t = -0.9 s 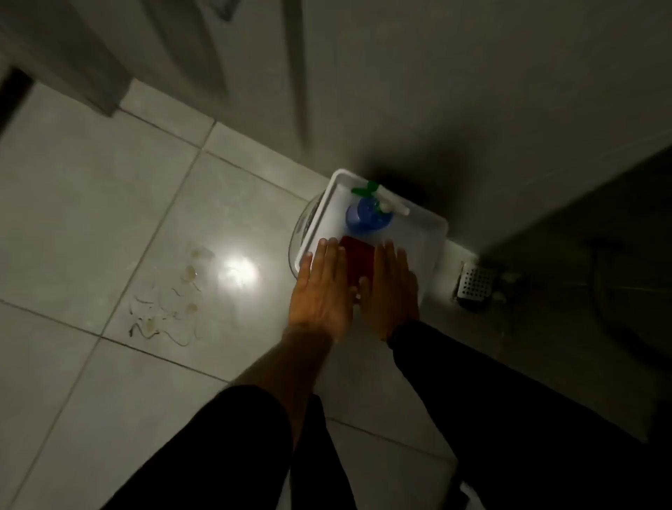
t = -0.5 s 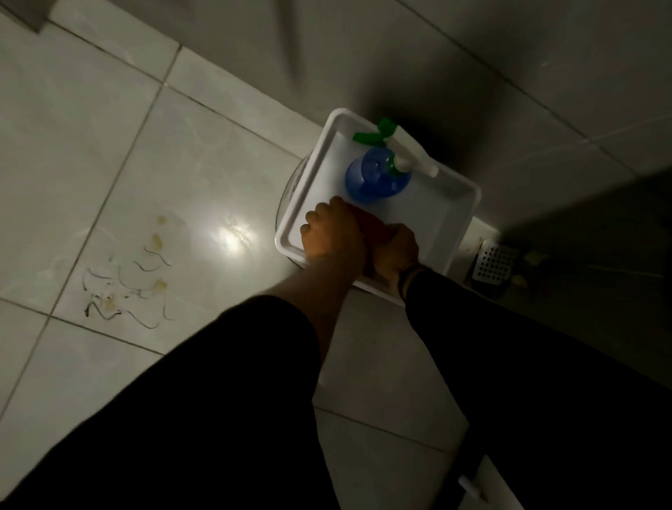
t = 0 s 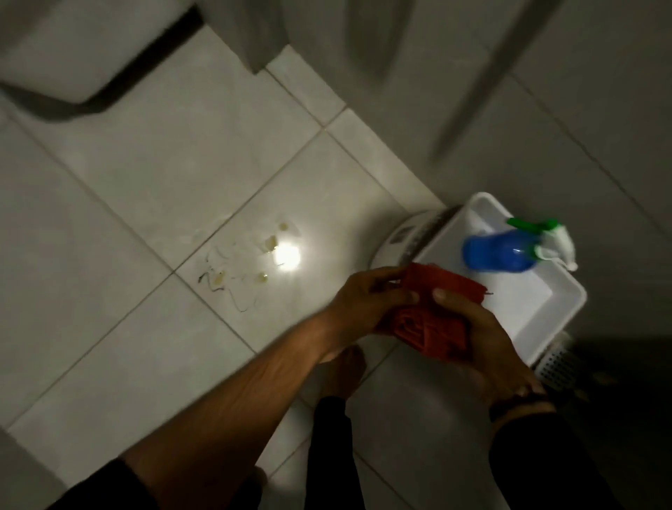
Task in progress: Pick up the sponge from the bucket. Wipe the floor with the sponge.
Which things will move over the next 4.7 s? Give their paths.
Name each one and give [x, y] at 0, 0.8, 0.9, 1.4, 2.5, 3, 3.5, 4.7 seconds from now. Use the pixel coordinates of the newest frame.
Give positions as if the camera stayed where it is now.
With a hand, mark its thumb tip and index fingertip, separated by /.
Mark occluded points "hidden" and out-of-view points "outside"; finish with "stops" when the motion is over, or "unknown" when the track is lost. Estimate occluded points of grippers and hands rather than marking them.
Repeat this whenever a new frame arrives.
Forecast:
red cloth sponge: [433, 310] [192, 251] [193, 260] [208, 264] [267, 276] [260, 276] [253, 275] [199, 293]
left hand: [402, 299]/[404, 276] [172, 326]/[143, 318] [171, 329]/[144, 319] [173, 329]/[147, 318] [167, 332]/[139, 318] unknown
right hand: [413, 299]/[401, 281] [199, 268]/[187, 238] [196, 274]/[183, 246] [199, 275]/[197, 248] [260, 280]/[273, 254] unknown

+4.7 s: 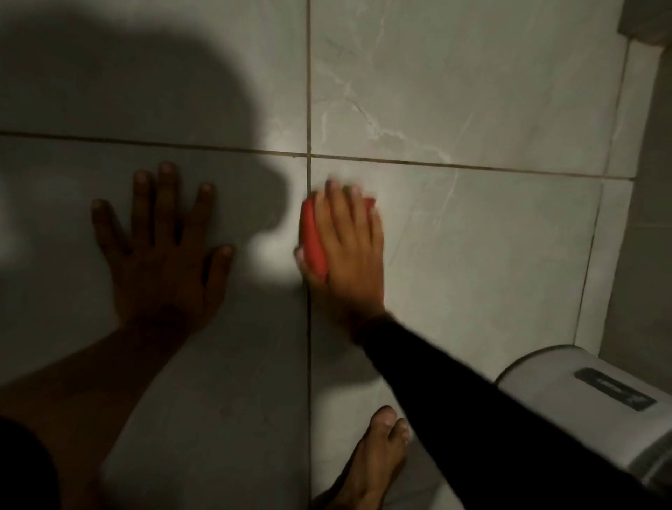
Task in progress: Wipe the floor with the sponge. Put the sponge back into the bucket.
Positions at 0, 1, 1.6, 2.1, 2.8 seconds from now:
red cloth sponge: [332, 233] [311, 249] [315, 337] [351, 331] outside
left hand: [216, 243]/[192, 180] [223, 245]/[195, 181] [221, 247]/[194, 184] [219, 244]/[197, 183] outside
right hand: [307, 244]/[326, 196] [281, 253]/[302, 207] [289, 345]/[302, 296] [320, 333]/[361, 301] outside

